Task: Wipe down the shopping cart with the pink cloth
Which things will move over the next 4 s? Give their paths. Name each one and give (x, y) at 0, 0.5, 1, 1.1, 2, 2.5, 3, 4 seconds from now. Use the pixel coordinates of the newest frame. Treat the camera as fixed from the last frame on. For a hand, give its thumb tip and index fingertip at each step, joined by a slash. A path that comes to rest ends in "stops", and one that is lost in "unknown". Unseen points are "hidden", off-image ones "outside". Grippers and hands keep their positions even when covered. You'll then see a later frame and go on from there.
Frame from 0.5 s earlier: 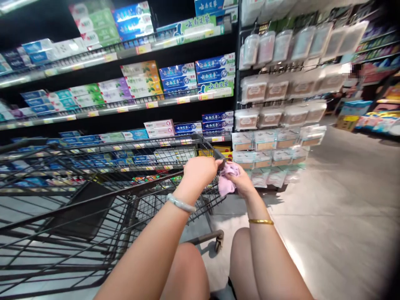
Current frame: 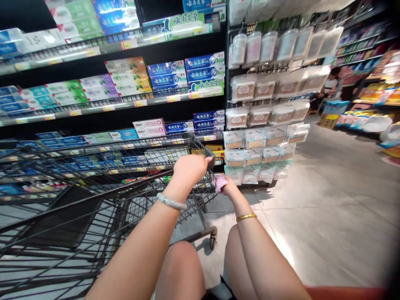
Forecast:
pink cloth: (217, 179) (217, 180) (212, 172) (209, 173) (201, 167) (200, 174) (207, 168) (201, 189)
black wire shopping cart: (116, 198) (117, 200) (103, 209) (104, 208) (87, 208) (78, 215) (75, 210) (80, 212)
left hand: (210, 159)/(200, 166) (210, 158)/(200, 165) (207, 157)/(198, 156) (201, 159)/(191, 160) (193, 166)/(186, 170) (190, 164)/(184, 168) (168, 171)/(161, 179) (169, 171)/(162, 179)

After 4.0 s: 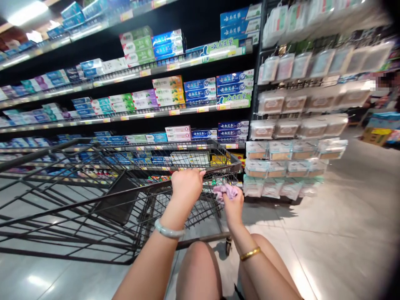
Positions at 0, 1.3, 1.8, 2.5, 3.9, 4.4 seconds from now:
pink cloth: (226, 193) (215, 189) (209, 196) (208, 203) (201, 203) (200, 211)
left hand: (203, 172)/(195, 178) (204, 173)/(196, 179) (205, 173)/(196, 178) (205, 172)/(197, 178) (184, 179)/(184, 184) (185, 179)/(185, 184)
right hand: (225, 192)/(232, 186) (215, 196)/(221, 185) (209, 199)/(213, 189) (209, 199)/(212, 192) (205, 206)/(202, 194) (202, 215)/(198, 205)

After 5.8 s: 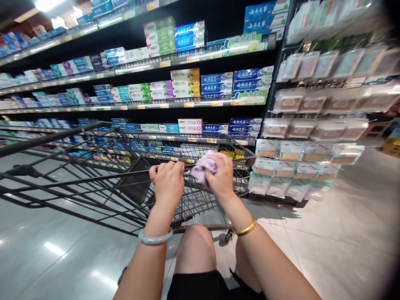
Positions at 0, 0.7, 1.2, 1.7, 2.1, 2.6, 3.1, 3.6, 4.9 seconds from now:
pink cloth: (204, 168) (197, 191) (198, 197) (198, 196) (204, 197) (207, 198) (213, 193) (214, 193) (214, 197)
black wire shopping cart: (159, 179) (154, 178) (157, 178) (162, 176) (168, 176) (176, 175) stops
left hand: (181, 167)/(183, 168) (188, 168)/(185, 166) (187, 168)/(186, 166) (185, 166)/(184, 165) (186, 165)/(185, 163) (191, 164)/(191, 159) (206, 186)/(205, 181) (205, 191)/(197, 180) (202, 188)/(202, 185)
right hand: (207, 168)/(205, 158) (201, 192)/(197, 183) (202, 197)/(194, 192) (203, 199)/(194, 194) (208, 199)/(202, 193) (211, 200)/(205, 194) (214, 199)/(212, 190) stops

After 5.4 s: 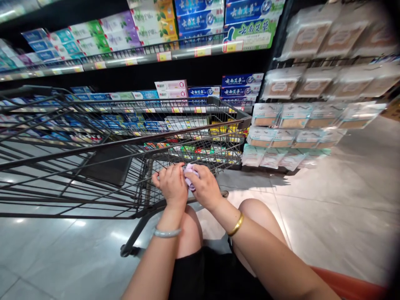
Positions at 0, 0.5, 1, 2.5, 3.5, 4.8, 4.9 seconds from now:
pink cloth: (190, 176) (189, 177) (184, 173) (167, 168) (175, 151) (127, 161) (142, 170)
black wire shopping cart: (139, 158) (138, 160) (137, 160) (137, 160) (128, 161) (114, 162) (116, 162)
left hand: (181, 168)/(183, 165) (181, 170)/(183, 164) (173, 175)/(177, 166) (151, 176)/(139, 165) (143, 181)/(139, 165) (106, 144)/(105, 155) (107, 145)/(106, 154)
right hand: (191, 183)/(185, 176) (189, 180)/(184, 174) (183, 176)/(178, 168) (174, 169)/(168, 160) (174, 156)/(171, 144) (136, 171)/(120, 162) (145, 176)/(130, 169)

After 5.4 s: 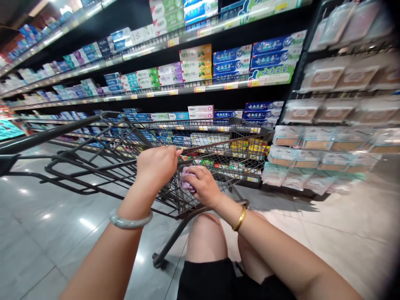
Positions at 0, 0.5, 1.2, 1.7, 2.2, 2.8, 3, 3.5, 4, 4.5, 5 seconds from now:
pink cloth: (187, 178) (198, 184) (191, 179) (196, 191) (206, 194) (209, 185) (213, 189) (215, 182) (196, 162) (191, 167) (152, 174)
black wire shopping cart: (180, 163) (180, 162) (178, 163) (178, 163) (181, 162) (181, 162) (181, 162) (180, 162) (181, 165) (175, 171) (161, 173)
left hand: (179, 151)/(170, 159) (180, 151)/(171, 159) (180, 151)/(172, 159) (180, 151)/(171, 159) (180, 151)/(172, 159) (180, 151)/(172, 159) (180, 152)/(172, 159) (181, 152)/(173, 159) (183, 152)/(176, 159) (156, 162)/(158, 166) (133, 175)/(139, 177)
right hand: (189, 183)/(180, 176) (201, 186)/(193, 179) (194, 187)/(186, 179) (198, 198)/(193, 194) (205, 198)/(201, 194) (211, 190)/(207, 187) (214, 195)/(214, 193) (216, 186)/(212, 185) (198, 170)/(193, 160) (190, 170)/(186, 159) (162, 174)/(153, 165)

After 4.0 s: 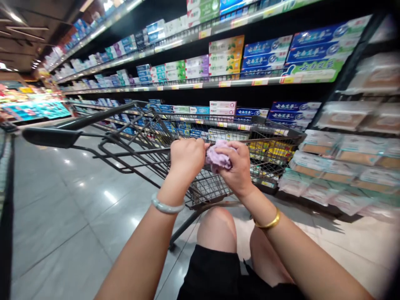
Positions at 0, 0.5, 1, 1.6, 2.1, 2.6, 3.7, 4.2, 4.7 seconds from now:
pink cloth: (218, 157) (214, 160) (179, 161) (178, 164) (174, 181) (178, 189) (191, 199) (188, 189) (187, 157)
black wire shopping cart: (203, 157) (198, 162) (186, 161) (187, 160) (187, 161) (189, 158) (186, 159) (186, 159) (194, 160)
left hand: (207, 145)/(199, 151) (183, 150)/(183, 154) (162, 159)/(166, 162) (168, 158)/(169, 161) (163, 157)/(170, 157) (168, 154)/(170, 156) (164, 155)/(169, 155) (164, 155)/(168, 155) (167, 157)/(172, 154)
right hand: (219, 164)/(216, 154) (211, 163)/(210, 151) (187, 163)/(181, 153) (179, 173)/(172, 165) (178, 187)/(171, 182) (177, 195)/(172, 193) (193, 209)/(191, 206) (190, 197)/(183, 192) (189, 157)/(183, 147)

